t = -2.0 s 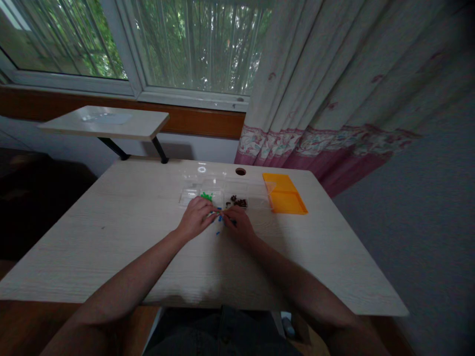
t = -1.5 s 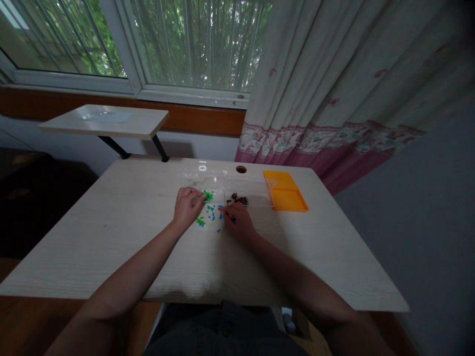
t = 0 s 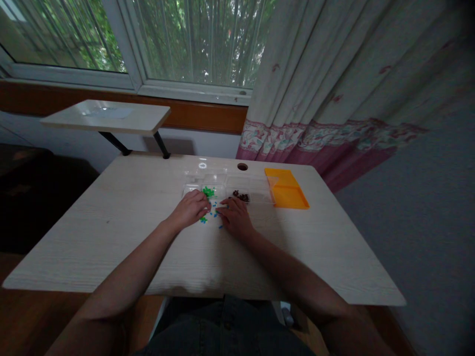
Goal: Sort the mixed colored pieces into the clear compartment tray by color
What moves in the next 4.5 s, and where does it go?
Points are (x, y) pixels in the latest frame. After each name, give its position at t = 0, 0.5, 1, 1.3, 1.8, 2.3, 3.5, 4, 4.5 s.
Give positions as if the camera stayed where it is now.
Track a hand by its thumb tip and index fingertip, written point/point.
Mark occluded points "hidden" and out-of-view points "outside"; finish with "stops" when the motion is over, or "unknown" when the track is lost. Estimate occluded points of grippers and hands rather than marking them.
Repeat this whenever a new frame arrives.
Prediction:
small green piece: (211, 208) (211, 203) (203, 190) hidden hidden hidden hidden hidden hidden
small green piece: hidden hidden hidden (223, 209) (221, 208) (218, 206) (206, 194) stops
cluster of green, yellow and blue pieces: (203, 220) (203, 220) (203, 220) (203, 220) hidden hidden (202, 216) (207, 214) (214, 211)
left hand: (209, 211)/(210, 210) (210, 206)/(210, 205) (203, 190)/(204, 190) (205, 192)/(207, 192) (220, 210)/(222, 210) (218, 209)/(219, 207) (205, 195)/(205, 194) stops
right hand: (220, 214)/(216, 211) (221, 214)/(220, 211) (220, 212)/(220, 211) (222, 210)/(222, 210) (223, 210)/(222, 209) (222, 211)/(220, 206) (206, 235)/(199, 222) (206, 233)/(201, 221) (209, 229)/(205, 221)

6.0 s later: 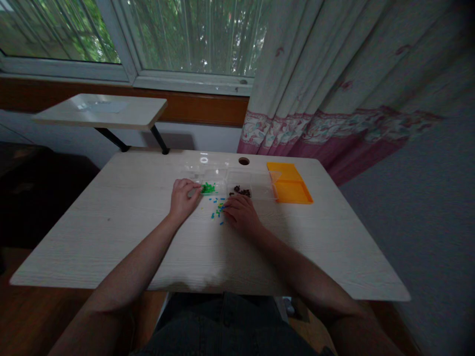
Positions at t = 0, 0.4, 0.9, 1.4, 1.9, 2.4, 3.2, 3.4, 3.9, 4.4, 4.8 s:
small green piece: hidden hidden (225, 205) (223, 204) (221, 204) (220, 204) (215, 196) (214, 196) (214, 196) (214, 196) (211, 194)
left hand: (201, 188)/(201, 187) (200, 188)/(201, 186) (204, 193)/(208, 186) (220, 209)/(224, 203) (219, 209)/(222, 204) (219, 210)/(220, 206) (215, 200)/(212, 196) (214, 199)/(212, 196) stops
right hand: (224, 212)/(221, 211) (225, 210)/(223, 208) (227, 207)/(224, 206) (226, 207)/(222, 206) (225, 208)/(221, 206) (224, 208)/(220, 207) (215, 216)/(218, 204) (222, 212)/(221, 205) stops

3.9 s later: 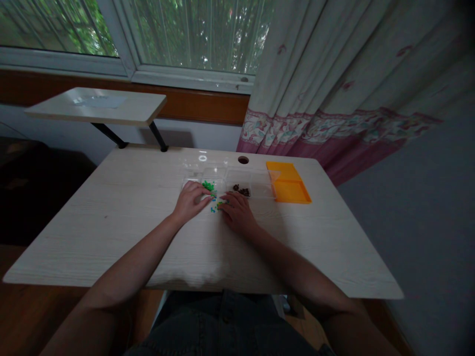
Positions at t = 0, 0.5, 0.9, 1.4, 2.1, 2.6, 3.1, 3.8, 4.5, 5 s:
small green piece: (213, 195) (213, 195) (210, 192) (209, 192) (203, 185) hidden hidden hidden hidden hidden
small green piece: hidden hidden hidden hidden hidden (224, 203) (221, 202) (220, 204) (206, 188) (205, 188)
left hand: (213, 198)/(211, 195) (212, 197)/(210, 194) (211, 195)/(209, 193) (209, 192)/(207, 192) (202, 188)/(203, 186) (215, 203)/(219, 197) (218, 207)/(220, 203) (219, 206)/(219, 206) (205, 189)/(204, 190) (204, 189)/(203, 190)

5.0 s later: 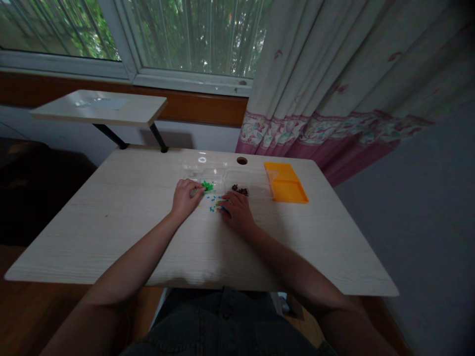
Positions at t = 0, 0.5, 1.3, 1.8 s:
left hand: (204, 189)/(202, 189) (203, 189)/(202, 188) (201, 187)/(202, 188) (217, 204)/(221, 198)

